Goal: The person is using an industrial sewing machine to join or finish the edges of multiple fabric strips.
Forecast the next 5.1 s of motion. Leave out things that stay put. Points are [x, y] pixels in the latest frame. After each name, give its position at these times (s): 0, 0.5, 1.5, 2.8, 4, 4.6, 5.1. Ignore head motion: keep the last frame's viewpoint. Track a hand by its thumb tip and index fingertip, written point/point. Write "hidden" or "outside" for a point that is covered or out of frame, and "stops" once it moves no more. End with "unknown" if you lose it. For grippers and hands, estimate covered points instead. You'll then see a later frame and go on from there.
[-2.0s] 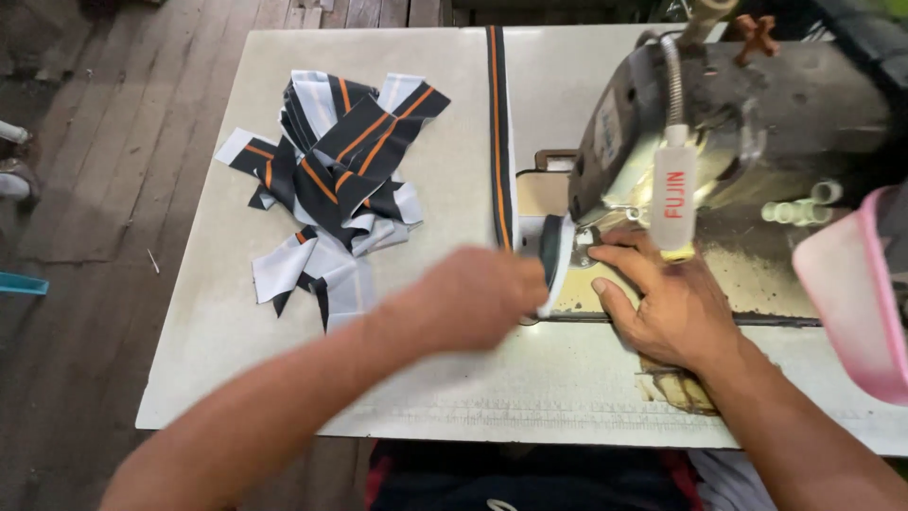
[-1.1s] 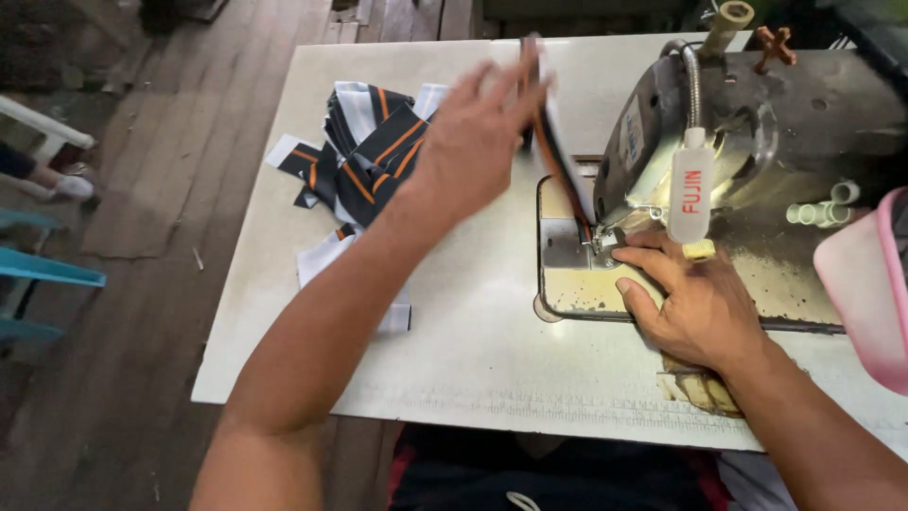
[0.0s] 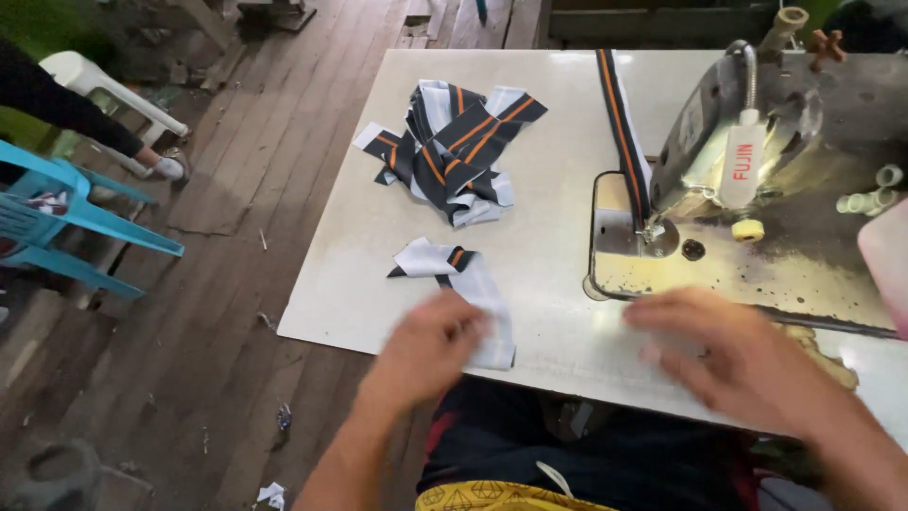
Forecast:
black strip with orange stripe: [465, 288] [509, 310] [623, 331] [618, 403] [675, 395] [659, 434] [644, 425]
left hand: [479, 326]/[481, 318] [500, 293]/[493, 294] [643, 300]/[655, 299] [610, 369]/[619, 373] [614, 200]/[612, 161] [655, 499]/[655, 481] [663, 449]/[677, 379]
right hand: [658, 358]/[627, 328] [616, 438]/[628, 411] [617, 328]/[621, 275] [631, 397]/[645, 420] [678, 363]/[675, 390] [652, 377]/[663, 414] [640, 420]/[634, 442]

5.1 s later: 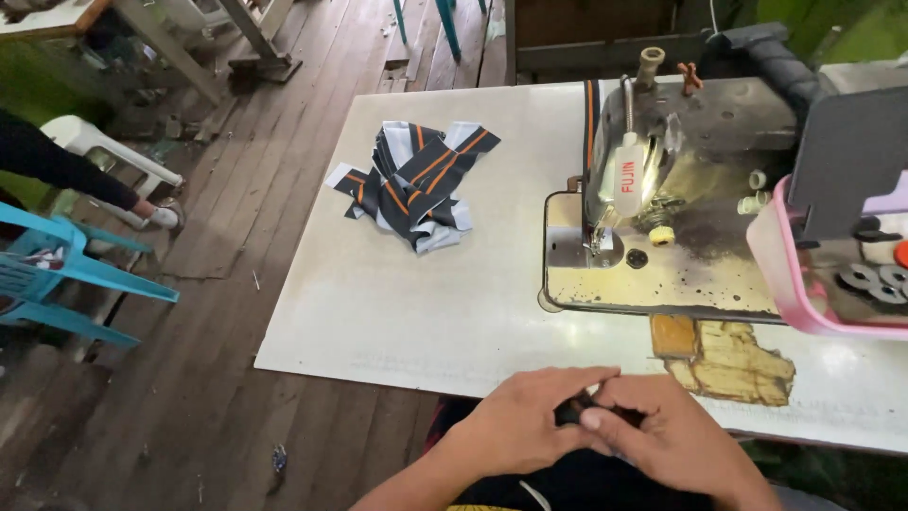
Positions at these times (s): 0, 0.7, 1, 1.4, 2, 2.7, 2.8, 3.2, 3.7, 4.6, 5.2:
black strip with orange stripe: [579, 410] [583, 424] [600, 407] [632, 359] [573, 372] [612, 347] [606, 353] [608, 367] [616, 402] [598, 369] [597, 353]
left hand: [602, 432]/[615, 368] [569, 425]/[568, 419] [575, 386]/[577, 377] [589, 275]/[590, 289] [551, 291]/[561, 303] [583, 273]/[586, 277] [573, 281]/[577, 286] [579, 269]/[581, 284] [569, 267]/[578, 282] [588, 283]/[593, 276] [586, 270]/[583, 269]
right hand: [583, 409]/[582, 431] [585, 436]/[608, 461] [618, 432]/[639, 454] [647, 407]/[659, 392] [584, 431]/[592, 426] [628, 416]/[630, 410] [592, 431]/[598, 415] [609, 447]/[606, 421] [644, 459]/[641, 434] [601, 314]/[594, 295] [603, 312]/[588, 294]

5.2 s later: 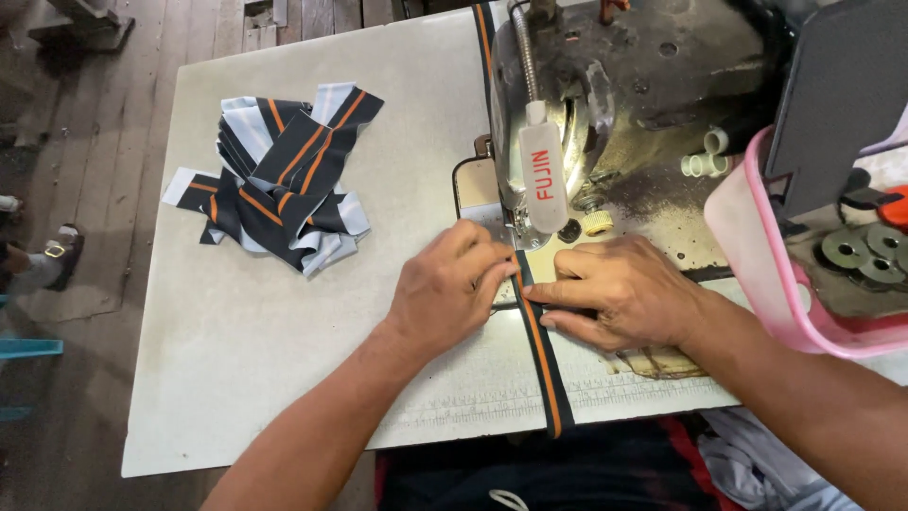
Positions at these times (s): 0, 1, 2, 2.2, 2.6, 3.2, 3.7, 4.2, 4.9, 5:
left hand: [516, 263]/[512, 260] [528, 294]/[520, 277] [528, 296]/[516, 273] [528, 294]/[516, 272] [524, 291]/[521, 268] [527, 295]/[517, 263] [518, 283]/[514, 247] [515, 278]/[512, 243] stops
right hand: [545, 316]/[524, 293] [555, 302]/[544, 291] [551, 307]/[536, 297] [550, 308]/[533, 295] [551, 308]/[533, 295] [553, 308]/[532, 291] [553, 304]/[529, 279] [555, 301]/[529, 272] [551, 299]/[526, 266] [551, 298]/[524, 265]

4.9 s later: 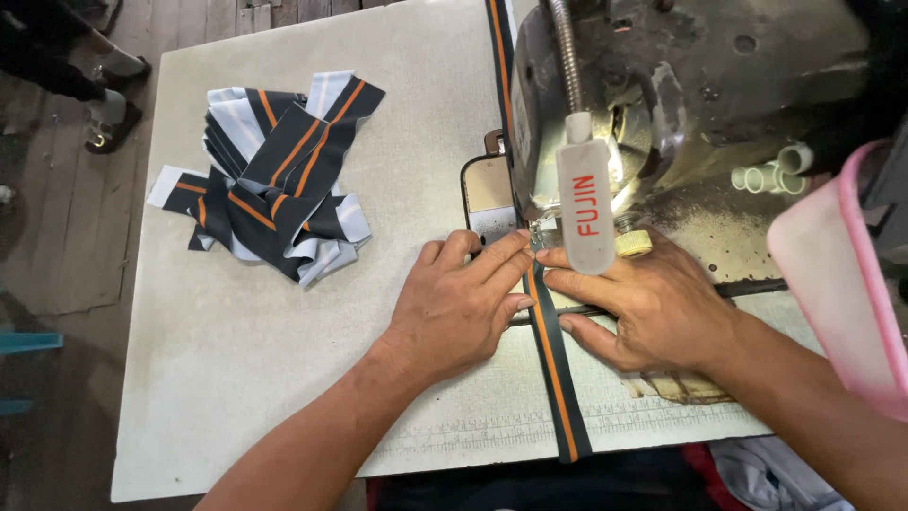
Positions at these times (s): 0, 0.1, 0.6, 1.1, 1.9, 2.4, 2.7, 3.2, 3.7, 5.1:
black strip with orange stripe: [556, 376] [557, 374] [556, 372] [560, 376] [553, 375] [554, 377] [557, 374] [560, 430] [558, 424] [562, 419]
left hand: [531, 296]/[530, 250] [531, 297]/[529, 250] [532, 297]/[531, 246] [530, 299]/[531, 244] [519, 296]/[525, 245] [475, 254]/[493, 224] [481, 258]/[497, 232] [535, 324]/[539, 289] [536, 335]/[541, 296] [556, 352]/[555, 317]
right hand: [570, 316]/[544, 281] [571, 315]/[541, 279] [572, 314]/[542, 275] [571, 318]/[542, 272] [600, 457]/[557, 402] outside [563, 484]/[573, 457] outside outside outside

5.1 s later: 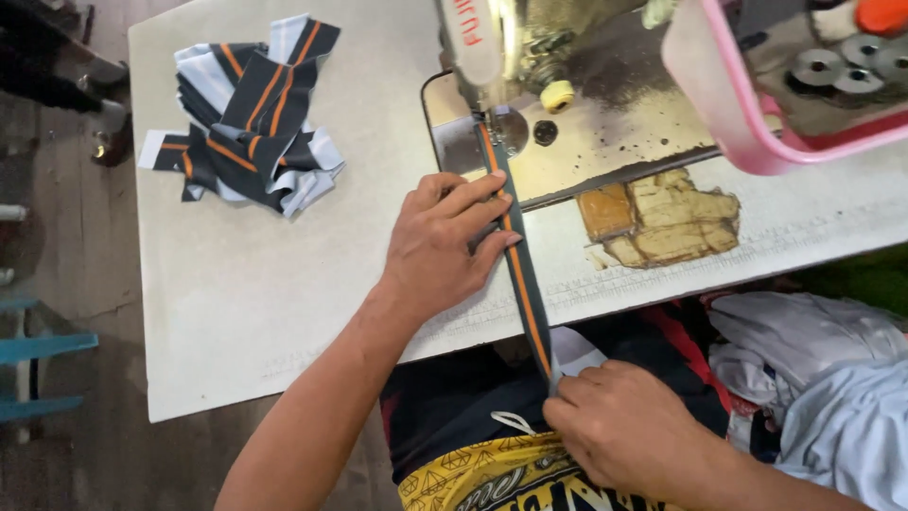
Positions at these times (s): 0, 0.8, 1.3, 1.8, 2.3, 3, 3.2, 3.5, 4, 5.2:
black strip with orange stripe: [525, 291] [510, 280] [507, 271] [493, 228] [494, 201] [516, 260] [516, 272] [516, 289] [514, 280] [499, 232]
left hand: [515, 235]/[509, 202] [522, 268]/[500, 204] [518, 272]/[496, 212] [506, 233]/[486, 176] [498, 187]/[483, 141] [472, 176]/[475, 138] [488, 220]/[485, 176] [507, 261]/[500, 214] [518, 276]/[498, 218] [510, 260]/[489, 199]
right hand: [558, 424]/[574, 428] [551, 427]/[584, 439] [539, 427]/[570, 427] [525, 380]/[562, 381] [515, 335]/[541, 338] [551, 407]/[577, 408] [554, 441]/[575, 432] [539, 461]/[563, 461] [548, 438]/[570, 435] [547, 426]/[559, 424]

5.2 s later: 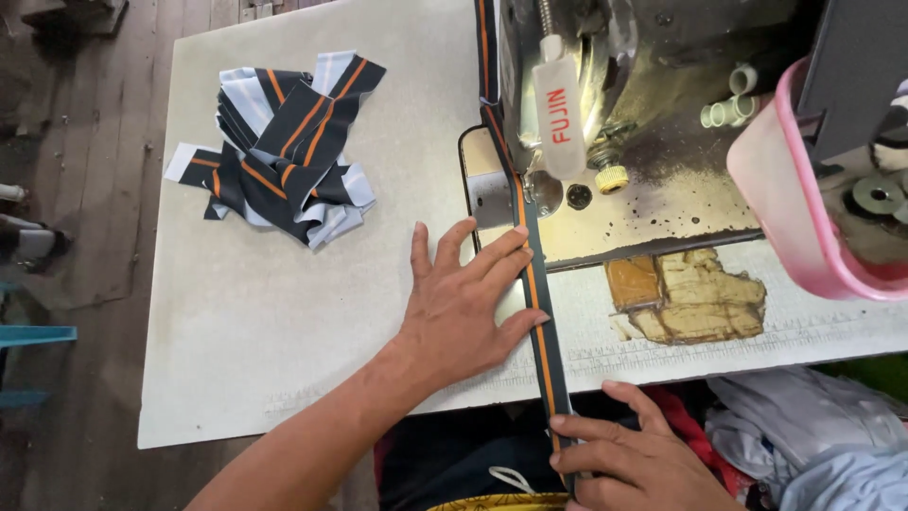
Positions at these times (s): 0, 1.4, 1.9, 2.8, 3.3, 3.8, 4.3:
black strip with orange stripe: [538, 291] [535, 244] [551, 293] [538, 302] [539, 299] stops
left hand: [542, 317]/[527, 254] [494, 186]/[508, 147] [483, 273]/[501, 239] [539, 320]/[531, 274] [547, 330]/[530, 276] [557, 352]/[536, 291] [556, 352]/[535, 292]
right hand: [567, 495]/[578, 494] [563, 355]/[579, 348] [594, 434]/[629, 429] [572, 498]/[592, 490] [564, 482]/[571, 482] [573, 476]/[570, 472] [577, 491]/[568, 484]

